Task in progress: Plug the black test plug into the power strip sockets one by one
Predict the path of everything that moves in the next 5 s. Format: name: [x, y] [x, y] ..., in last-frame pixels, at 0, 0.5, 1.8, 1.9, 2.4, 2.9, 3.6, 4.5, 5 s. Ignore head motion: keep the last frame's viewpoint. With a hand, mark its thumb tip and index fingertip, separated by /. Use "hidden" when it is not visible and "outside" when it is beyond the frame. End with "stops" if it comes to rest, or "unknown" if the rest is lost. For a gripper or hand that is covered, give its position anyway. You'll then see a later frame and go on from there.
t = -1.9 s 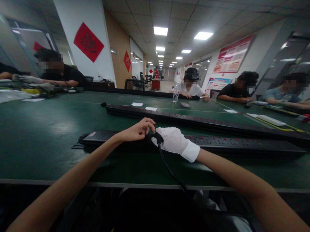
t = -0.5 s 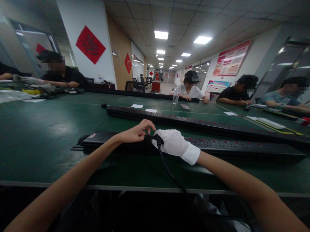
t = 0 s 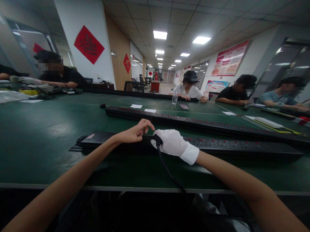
black test plug with cable: [158, 140] [158, 140] [158, 139] [158, 140] [158, 139] [158, 140] [159, 130] [142, 131] [138, 131]
long black power strip: [192, 146] [192, 146] [192, 146] [192, 146] [192, 146] [192, 146] [192, 146] [184, 144] [183, 143]
left hand: [141, 138]/[154, 130] [141, 137]/[153, 130] [139, 135]/[152, 130] [139, 135]/[152, 130] [140, 134]/[152, 128] [139, 133]/[152, 128] [139, 134]/[151, 127] [134, 128]/[139, 128] [134, 132]/[139, 131]
right hand: [155, 140]/[158, 136] [154, 140]/[158, 136] [153, 140]/[157, 135] [154, 140]/[157, 136] [153, 140]/[157, 135] [153, 140]/[156, 135] [154, 127]/[154, 130] [134, 135]/[145, 129] [131, 133]/[146, 128]

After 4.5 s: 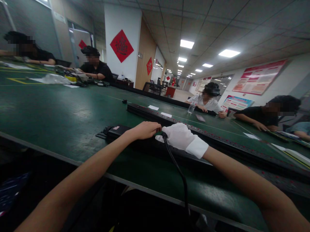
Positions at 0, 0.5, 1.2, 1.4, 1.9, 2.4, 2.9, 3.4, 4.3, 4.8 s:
black test plug with cable: [164, 135] [160, 134] [162, 142] stops
left hand: [155, 130]/[159, 131] [154, 134]/[158, 133] [156, 132]/[160, 135] [154, 132]/[159, 136] [153, 130]/[158, 134] [154, 130]/[153, 134] [155, 130]/[152, 134] [156, 130]/[154, 133] [158, 129]/[156, 131] [158, 129]/[157, 129]
right hand: [158, 137]/[166, 133] [155, 135]/[166, 133] [160, 140]/[165, 139] [160, 141]/[165, 139] stops

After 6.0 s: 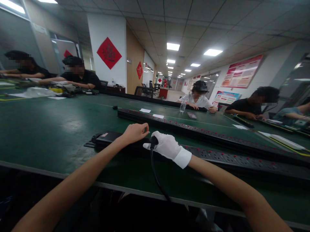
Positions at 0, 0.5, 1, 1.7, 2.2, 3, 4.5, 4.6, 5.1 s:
black test plug with cable: [154, 142] [150, 135] [141, 133] [138, 139] stops
left hand: [148, 132]/[146, 131] [140, 120]/[136, 125] [138, 123]/[134, 124] [141, 126]/[139, 127] [141, 129]/[142, 131] [143, 126]/[140, 129] [138, 130]/[141, 130] [137, 131]/[140, 131] [143, 127]/[143, 127]
right hand: [146, 143]/[153, 139] [146, 131]/[146, 134] [133, 132]/[143, 133] [131, 138]/[141, 135] [131, 141]/[139, 136] stops

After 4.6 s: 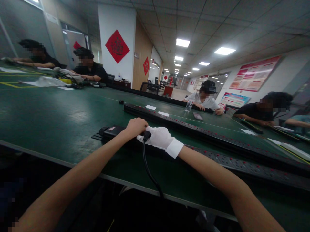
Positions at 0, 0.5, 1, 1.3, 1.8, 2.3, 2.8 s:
left hand: [144, 127]/[147, 128] [150, 123]/[151, 124] [148, 126]/[151, 126] [150, 125]/[148, 126] [151, 122]/[146, 126] [149, 116]/[148, 115] [145, 115]/[146, 110]
right hand: [139, 139]/[147, 133] [139, 139]/[147, 131] [139, 138]/[147, 131] [139, 139]/[146, 131] [139, 139]/[147, 131] [140, 141]/[146, 135] [141, 139]/[140, 132]

